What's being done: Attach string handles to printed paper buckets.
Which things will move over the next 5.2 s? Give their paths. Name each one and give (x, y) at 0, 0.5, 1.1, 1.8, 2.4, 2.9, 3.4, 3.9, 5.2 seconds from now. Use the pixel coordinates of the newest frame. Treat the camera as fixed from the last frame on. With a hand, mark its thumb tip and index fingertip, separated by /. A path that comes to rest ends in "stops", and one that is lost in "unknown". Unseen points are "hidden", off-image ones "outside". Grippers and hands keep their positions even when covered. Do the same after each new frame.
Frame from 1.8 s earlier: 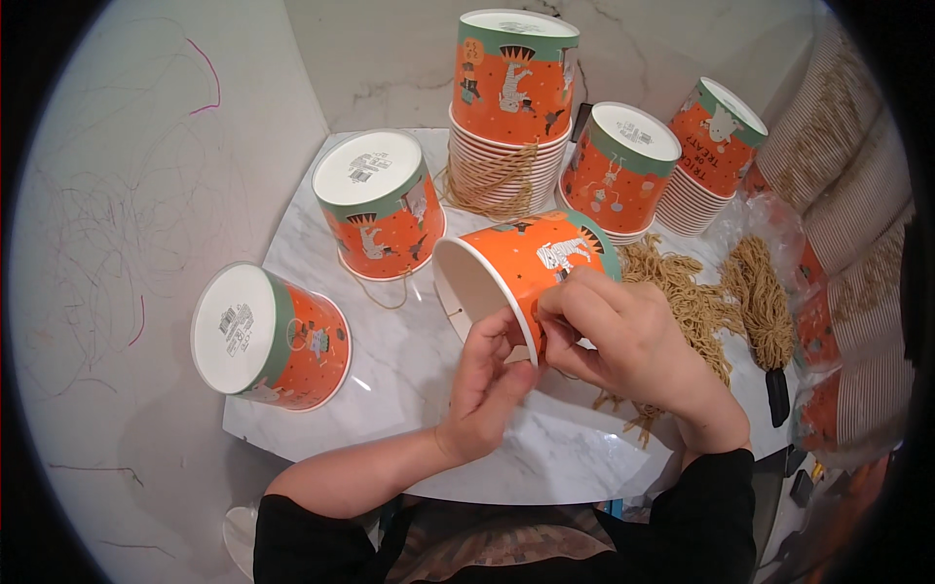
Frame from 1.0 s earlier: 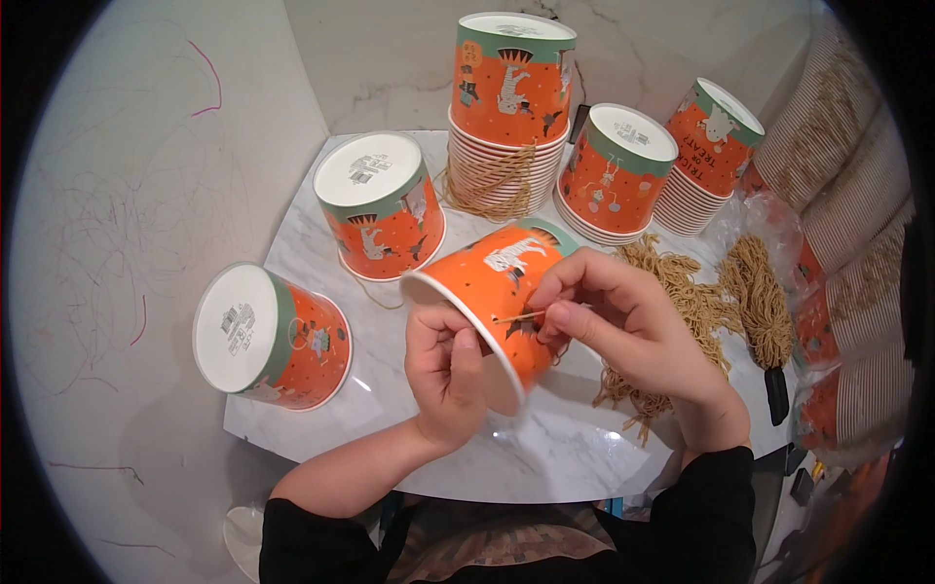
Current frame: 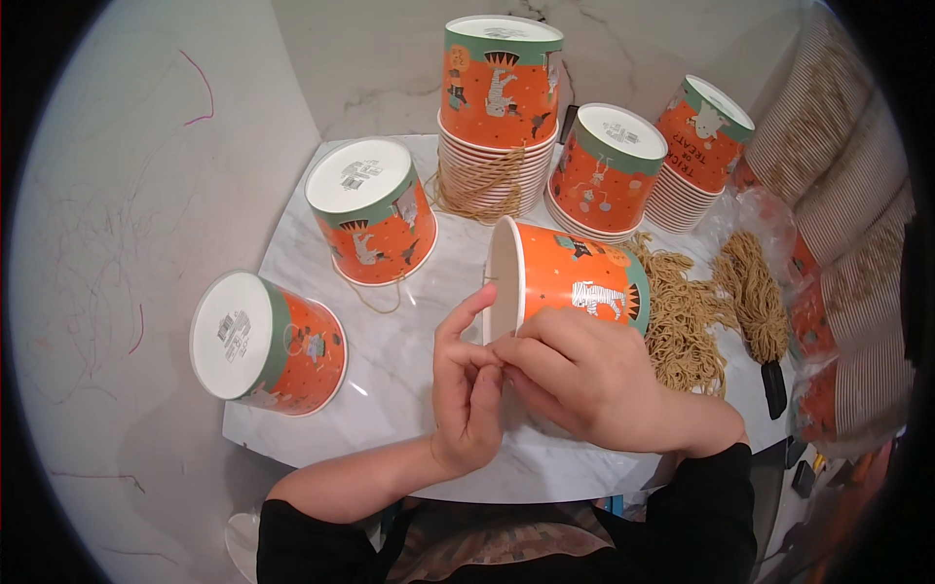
orange printed paper bucket: (562, 289) (545, 310) (533, 288) (535, 278) (568, 293) (572, 295) (579, 302) (563, 319) (589, 372)
tan string handle: (488, 314) hidden hidden hidden (498, 299) (514, 337) hidden hidden (507, 333)
left hand: (484, 366)/(489, 357) (490, 374)/(456, 344) (518, 344)/(537, 315) (489, 315)/(496, 294) (484, 313)/(483, 294) (487, 329)/(489, 319) (497, 340)/(495, 335) (514, 376)/(520, 364) (478, 314)/(492, 330)
right hand: (526, 378)/(512, 354) (594, 370)/(586, 346) (580, 371)/(570, 353) (557, 341)/(548, 321) (517, 323)/(516, 297) (539, 372)/(527, 347) (545, 382)/(525, 355) (551, 388)/(532, 389) (576, 356)/(580, 337)

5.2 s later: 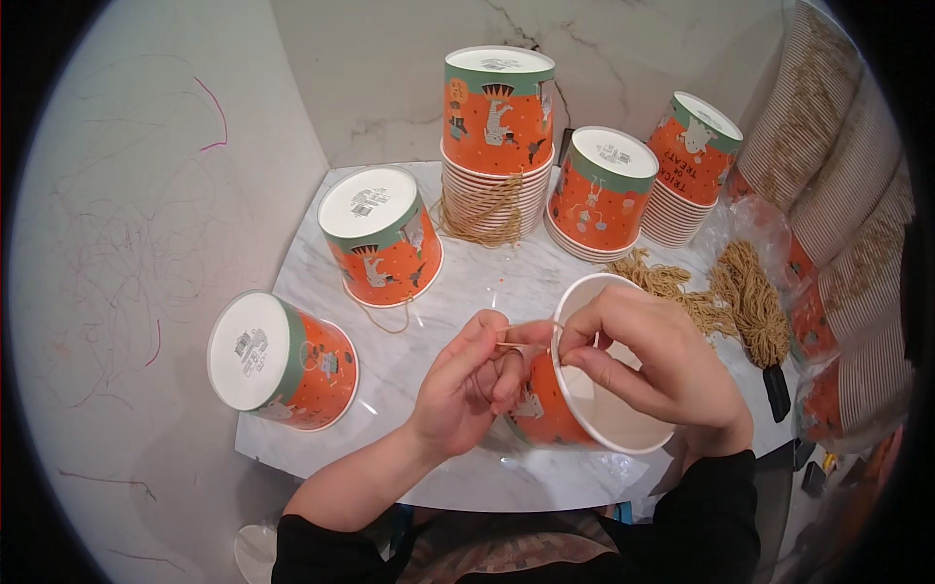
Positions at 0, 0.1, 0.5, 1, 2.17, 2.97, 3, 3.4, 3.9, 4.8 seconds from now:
orange printed paper bucket: (587, 377) (592, 379) (583, 330) (585, 325) (579, 319) (578, 318) (577, 317) (570, 325) (569, 319) (582, 316)
tan string handle: (511, 345) (510, 343) (472, 324) (474, 322) (523, 348) (505, 343) (504, 343) (511, 308) (459, 285) (494, 359)
left hand: (485, 328)/(498, 343) (481, 322)/(499, 337) (528, 396)/(525, 399) (525, 369)/(524, 364) (509, 351)/(506, 344) (479, 335)/(475, 323) (479, 335)/(476, 324) (471, 346)/(471, 334) (470, 338)/(488, 331) (483, 370)/(476, 366)
right hand: (574, 363)/(577, 345) (575, 365)/(578, 349) (571, 389)/(576, 374) (544, 377)/(551, 356) (530, 363)/(538, 337) (542, 364)/(541, 353) (543, 364)/(542, 354) (540, 406)/(543, 397) (557, 412)/(554, 404) (557, 409)/(551, 406)

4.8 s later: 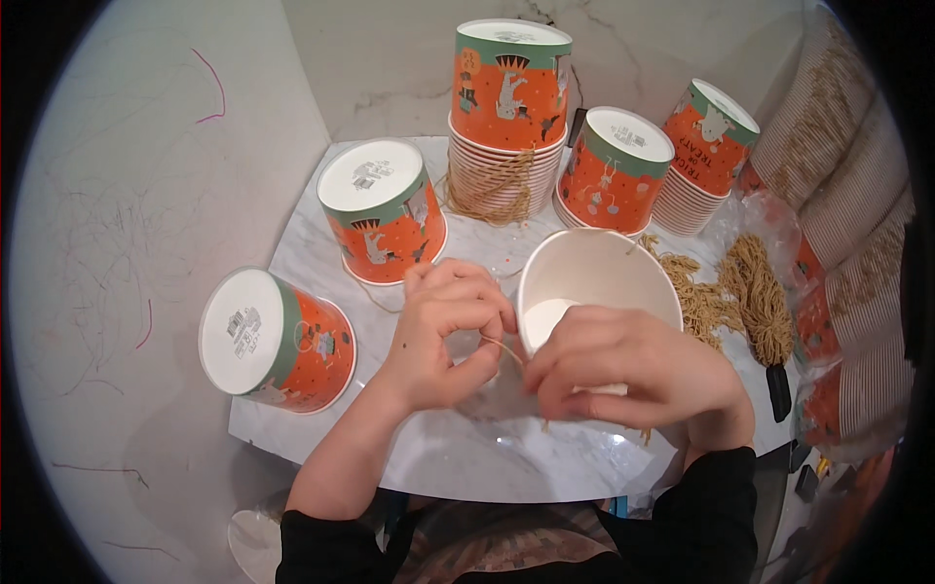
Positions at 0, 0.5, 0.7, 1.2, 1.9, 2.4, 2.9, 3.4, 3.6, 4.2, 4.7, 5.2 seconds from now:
orange printed paper bucket: (596, 304) (604, 284) (608, 283) (597, 288) (577, 318) (583, 319) (588, 299) (530, 262) (528, 268) (531, 268) (537, 276) (539, 273)
tan string handle: (500, 345) (531, 336) (539, 349) (539, 307) (486, 381) (500, 399) (534, 360) (544, 330) (546, 345) (542, 354) (538, 380) (533, 361)
left hand: (487, 355)/(480, 351) (508, 363)/(520, 335) (524, 353)/(531, 335) (509, 334)/(518, 324) (507, 366)/(498, 355) (499, 382)/(504, 381) (540, 355)/(524, 337) (524, 334)/(516, 330) (524, 349)/(520, 348) (526, 360)/(531, 354) (523, 383)/(529, 351) (519, 356)/(525, 336)
right hand: (566, 401)/(560, 398) (568, 367)/(564, 358) (566, 356)/(565, 352) (566, 303)/(563, 296) (561, 380)/(559, 374) (555, 385)/(551, 371) (576, 335)/(560, 308) (568, 323)/(570, 298) (572, 332)/(568, 307) (577, 367)/(566, 351) (586, 388)/(569, 383) (560, 392)/(557, 364)

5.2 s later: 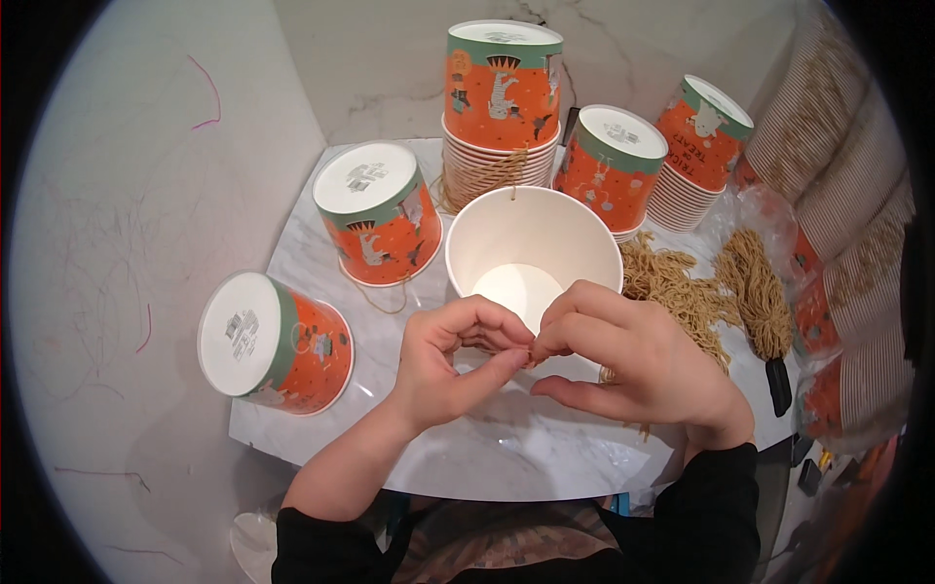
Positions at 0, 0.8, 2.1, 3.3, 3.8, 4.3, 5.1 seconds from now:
orange printed paper bucket: (533, 270) (525, 258) (510, 261) (512, 261) (517, 272) stops
tan string handle: (529, 358) (534, 332) (528, 331) (542, 330) (493, 340) (476, 351) (480, 341)
left hand: (515, 354)/(521, 333) (521, 340)/(529, 324) (516, 338)/(516, 333) (508, 325)/(504, 313) (502, 347)/(506, 338) (495, 351)/(493, 324) (498, 345)/(498, 340)
right hand: (557, 388)/(553, 360) (560, 354)/(549, 339) (533, 359)/(539, 331) (529, 345)/(531, 328) (539, 361)/(532, 349) (529, 379)/(524, 360) (532, 355)/(525, 339)

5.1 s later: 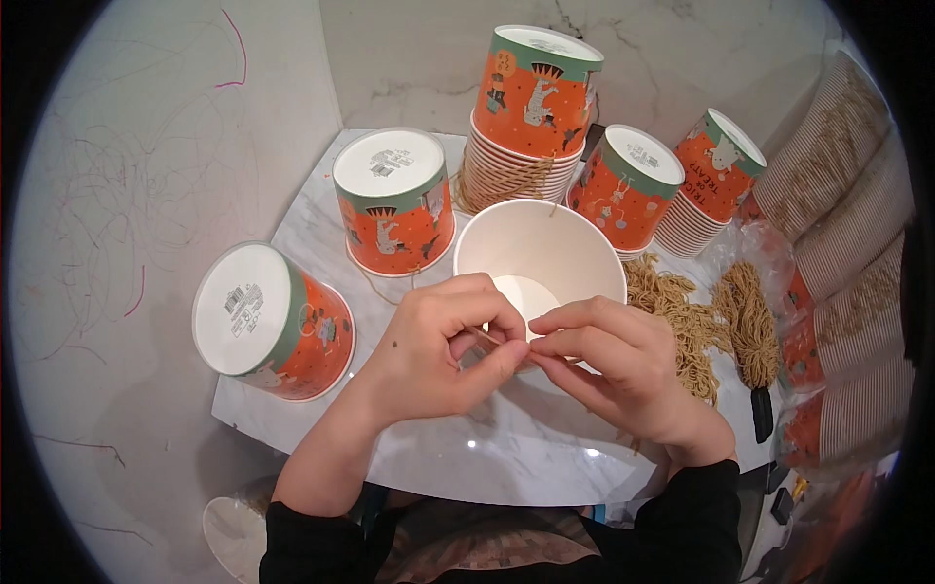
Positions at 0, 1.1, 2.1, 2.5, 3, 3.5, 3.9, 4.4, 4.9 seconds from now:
orange printed paper bucket: (539, 277) (542, 270) (546, 271) (546, 272) (551, 267) (558, 266) stops
tan string handle: (497, 342) (506, 322) (534, 335) (531, 333) (538, 324) (534, 325) (531, 332) (527, 332) (533, 323)
left hand: (513, 347)/(515, 342) (519, 329)/(527, 314) (524, 336)/(520, 330) (519, 330)/(517, 324) (520, 319)/(513, 311) (530, 329)/(526, 327) (520, 327)/(513, 325) (514, 324)/(504, 326) (510, 325)/(500, 322)
right hand: (545, 360)/(543, 344) (544, 341)/(549, 319) (545, 328)/(548, 306) (544, 331)/(539, 311) (548, 330)/(545, 320) (546, 327)/(541, 318) (542, 338)/(542, 312) (543, 343)/(546, 332) (552, 332)/(561, 326)

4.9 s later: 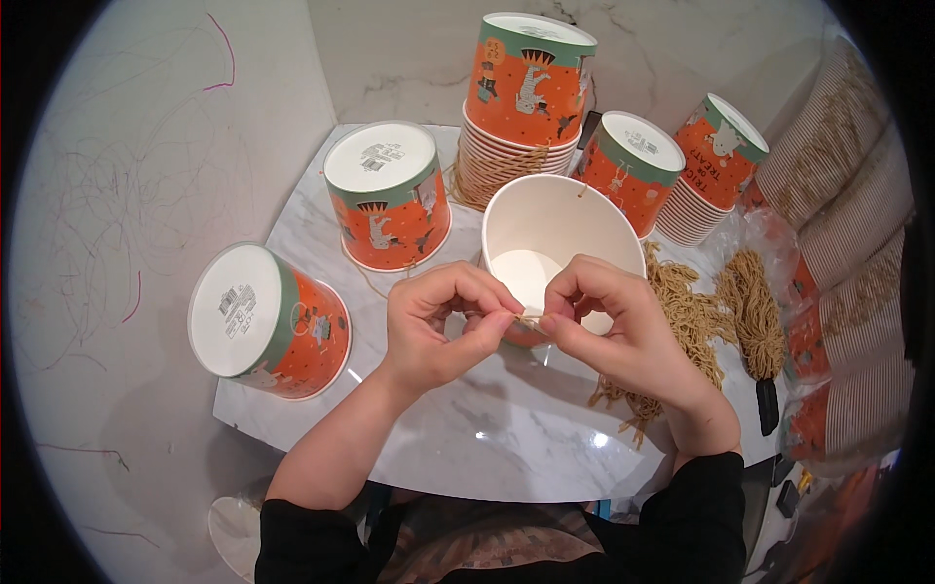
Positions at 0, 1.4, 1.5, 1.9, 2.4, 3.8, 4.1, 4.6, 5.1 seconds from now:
orange printed paper bucket: (561, 258) (563, 264) (563, 264) (564, 261) (567, 260) (563, 268) (564, 271) stops
tan string handle: (529, 317) (544, 318) (546, 320) (545, 312) (537, 311) (537, 332) (536, 339) (534, 348) (516, 348)
left hand: (505, 319)/(495, 316) (520, 325)/(508, 319) (522, 324)/(520, 317) (517, 310)/(517, 296) (507, 317)/(512, 297) (515, 323)/(513, 318) (518, 326)/(513, 321) (525, 347)/(524, 332) (490, 348)/(497, 343)
right hand: (548, 326)/(558, 320) (573, 321)/(581, 313) (577, 322)/(585, 314) (555, 323)/(568, 294) (560, 322)/(563, 293) (560, 342)/(572, 324) (550, 348)/(552, 323) (556, 363)/(560, 352) (542, 373)/(546, 360)

